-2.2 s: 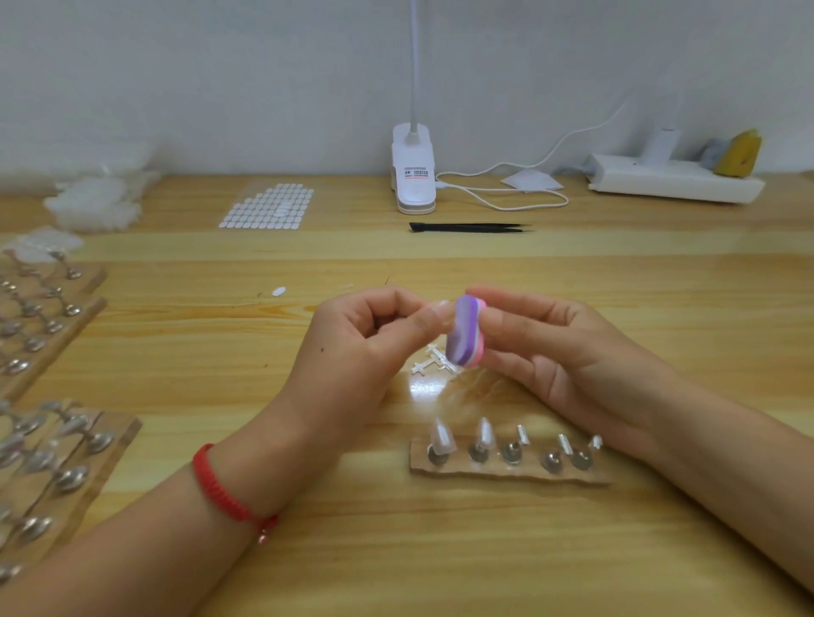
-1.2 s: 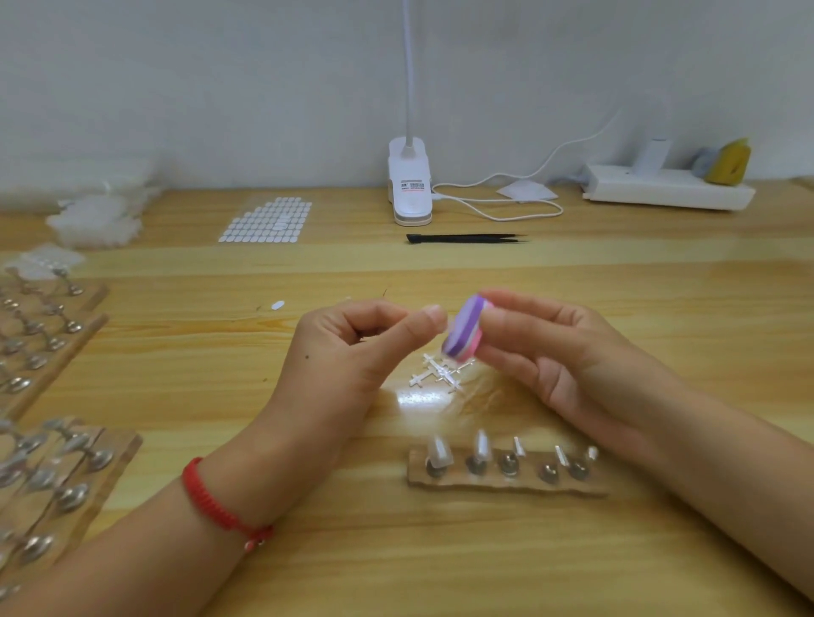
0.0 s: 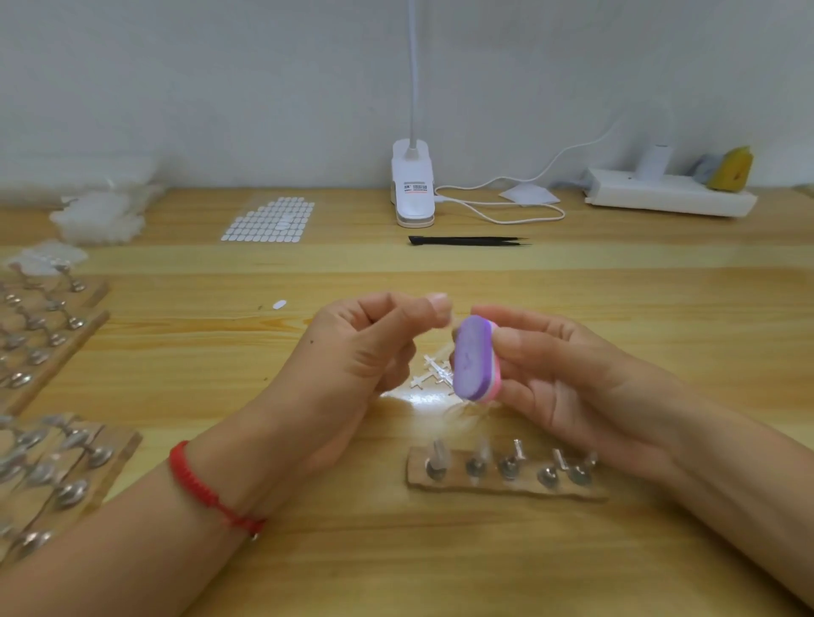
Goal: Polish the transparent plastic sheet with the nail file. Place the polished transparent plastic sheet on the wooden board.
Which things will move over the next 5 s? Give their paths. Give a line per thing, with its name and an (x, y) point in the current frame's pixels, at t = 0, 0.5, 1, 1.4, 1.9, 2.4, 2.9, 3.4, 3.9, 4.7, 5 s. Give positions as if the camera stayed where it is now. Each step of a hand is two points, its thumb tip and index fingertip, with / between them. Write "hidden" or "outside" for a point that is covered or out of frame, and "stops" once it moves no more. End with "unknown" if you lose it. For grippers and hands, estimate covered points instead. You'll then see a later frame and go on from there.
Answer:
purple and pink nail buffer: (476, 359) (470, 337) (472, 324) (464, 346) (494, 314) (535, 326) (546, 382) (562, 351) (557, 354) (556, 354) (577, 338)
clear plastic nail tip: (453, 314) (441, 303) (458, 323) (452, 322) (477, 335) (471, 309) (480, 347) (513, 430) (520, 448) stops
left hand: (463, 320)/(444, 344) (450, 297)/(444, 318) (462, 318)/(454, 341) (456, 318)/(442, 343) (475, 335)/(464, 360) (476, 317)/(477, 317) (496, 372)/(495, 333) (539, 478)/(522, 425) (547, 484)/(531, 442) (551, 483)/(524, 448) (552, 465)/(534, 422)
right hand: (485, 335)/(459, 306) (489, 337)/(469, 301) (490, 324)/(473, 297) (480, 335)/(462, 308) (505, 309)/(493, 291) (467, 331)/(474, 330) (475, 360)/(464, 367) (517, 310)/(481, 314) (510, 314)/(475, 312) (509, 316)/(475, 311) (542, 283)/(514, 283)

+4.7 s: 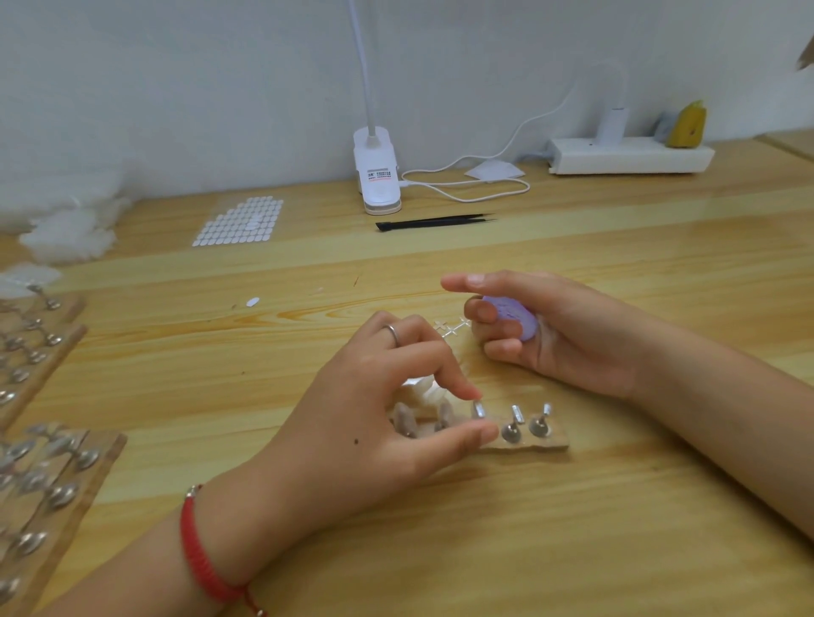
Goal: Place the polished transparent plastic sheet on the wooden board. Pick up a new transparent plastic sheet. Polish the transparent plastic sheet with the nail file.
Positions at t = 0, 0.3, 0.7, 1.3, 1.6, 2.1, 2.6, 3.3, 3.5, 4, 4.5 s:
purple and pink nail buffer: (510, 317) (529, 300) (528, 301) (488, 300) (484, 302) (503, 331) (507, 302) (464, 293) (453, 304) (425, 324) (422, 325)
clear plastic nail tip: hidden hidden hidden hidden hidden (426, 314) (416, 311) (406, 299) (404, 296) (407, 301) (408, 304)
clear plastic strip of nail tips: (398, 351) (398, 351) (425, 363) (396, 304) (413, 270) (422, 263) (431, 290) (387, 374) stops
left hand: (505, 434)/(481, 406) (500, 416)/(488, 381) (432, 378)/(414, 371) (416, 327)/(414, 320) (428, 303)/(416, 285) (421, 306)/(430, 321) (417, 312)/(401, 341) (406, 292)/(416, 312) (398, 292)/(412, 300) (404, 294)/(415, 315) (404, 300)/(411, 320)
right hand: (463, 286)/(431, 285) (492, 252)/(466, 254) (493, 253)/(469, 253) (436, 317)/(421, 296) (435, 310)/(431, 315) (435, 316)/(454, 334) (437, 321)/(454, 332) (467, 278)/(428, 257) (456, 288)/(419, 263) (434, 317)/(409, 278) (429, 318)/(411, 287)

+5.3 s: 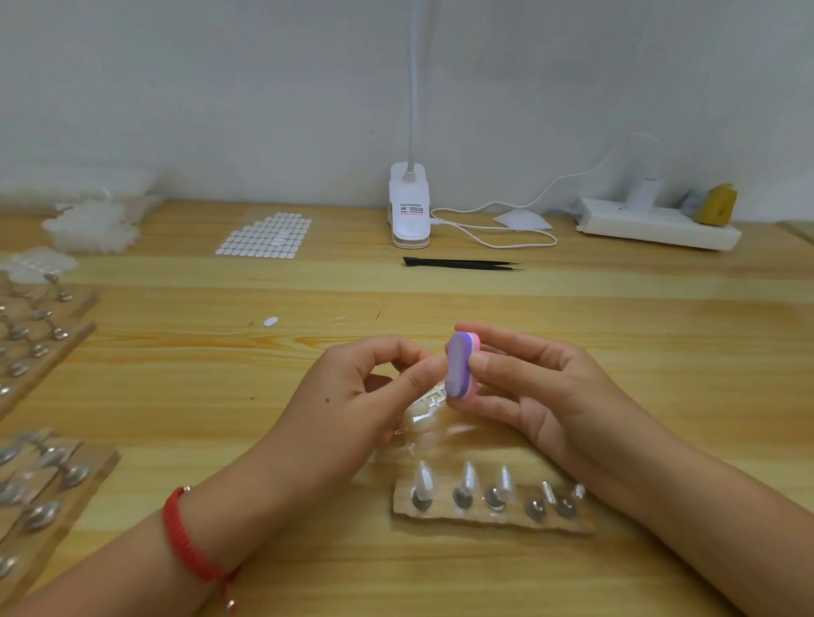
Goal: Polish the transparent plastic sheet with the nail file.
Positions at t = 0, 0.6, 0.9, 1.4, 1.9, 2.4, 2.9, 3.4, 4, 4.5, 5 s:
purple and pink nail buffer: (462, 365) (460, 365) (469, 355) (465, 361) (463, 362) (453, 381) (454, 382) (465, 364) (463, 364) (463, 361) (456, 374)
left hand: (449, 358)/(444, 379) (456, 364)/(440, 386) (463, 367)/(451, 385) (453, 357)/(445, 378) (455, 358)/(450, 376) (444, 346)/(443, 370) (454, 356)/(443, 379) stops

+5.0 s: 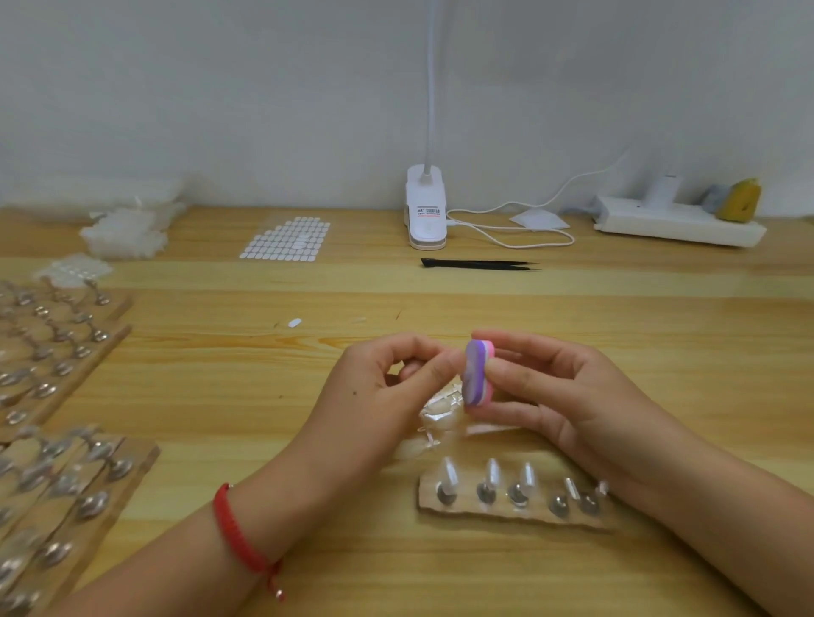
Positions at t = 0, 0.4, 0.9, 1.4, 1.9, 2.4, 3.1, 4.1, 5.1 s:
left hand: (474, 355)/(476, 370) (475, 358)/(474, 373) (477, 358)/(479, 376) (467, 345)/(474, 353) (464, 341)/(472, 359) (471, 347)/(479, 370) (467, 350)/(461, 374) (478, 359)/(474, 390) (468, 351)/(463, 375)
right hand: (491, 371)/(464, 339) (487, 369)/(469, 337) (493, 368)/(474, 338) (484, 370)/(466, 342) (499, 373)/(478, 337) (503, 369)/(481, 339) (493, 375)/(454, 344) (495, 357)/(455, 337) (485, 372)/(465, 349)

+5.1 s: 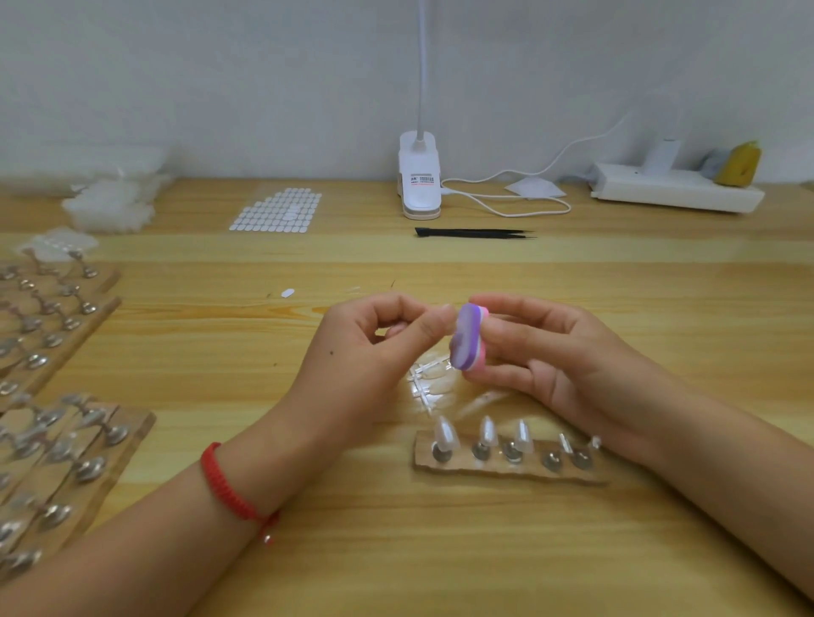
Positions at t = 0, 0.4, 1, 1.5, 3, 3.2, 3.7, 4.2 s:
purple and pink nail buffer: (468, 337) (468, 338) (475, 333) (471, 356) (485, 326) stops
clear plastic nail tip: (457, 318) (456, 318) (458, 325) (451, 315) (480, 324) (483, 330) (455, 302) (460, 313)
left hand: (461, 310)/(457, 336) (461, 309)/(455, 335) (458, 309)/(457, 338) (453, 297)/(451, 327) (485, 319)/(483, 348) (493, 327)/(490, 353) (458, 289)/(455, 312) (459, 299)/(463, 323)
right hand: (479, 332)/(459, 311) (479, 337)/(461, 312) (485, 325)/(457, 309) (484, 342)/(446, 320) (494, 315)/(465, 294) (494, 308)/(469, 288) (493, 325)/(489, 296) (507, 324)/(489, 295)

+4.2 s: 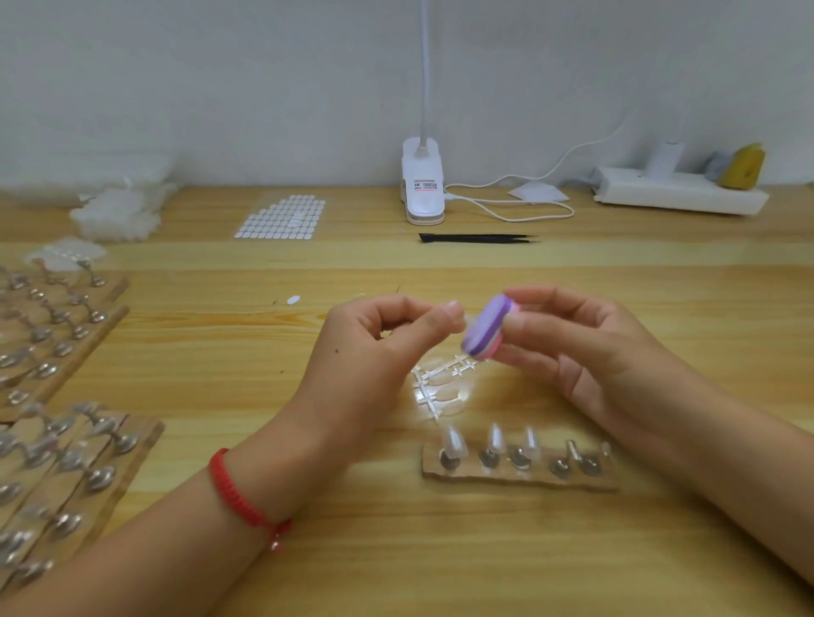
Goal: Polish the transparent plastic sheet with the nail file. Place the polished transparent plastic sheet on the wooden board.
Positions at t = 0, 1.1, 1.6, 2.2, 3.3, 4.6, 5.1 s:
purple and pink nail buffer: (488, 327) (491, 353) (543, 320) (567, 362) (581, 347) (573, 347) (568, 334)
clear plastic nail tip: (467, 319) (472, 325) (478, 307) (516, 346) (581, 450) (573, 451) (573, 451)
clear plastic strip of nail tips: (431, 394) (431, 394) (431, 394) (431, 394) hidden (445, 338) (498, 285)
left hand: (465, 306)/(469, 329) (494, 315)/(481, 352) (472, 293)/(493, 300) (534, 369)/(533, 335) (619, 474)/(595, 435) (457, 369)/(443, 305) (494, 337)/(478, 314)
right hand: (513, 331)/(496, 301) (494, 337)/(463, 314) (478, 333)/(483, 327) (509, 346)/(531, 365) (529, 334)/(490, 296) (522, 332)/(494, 304) (509, 344)/(490, 309)

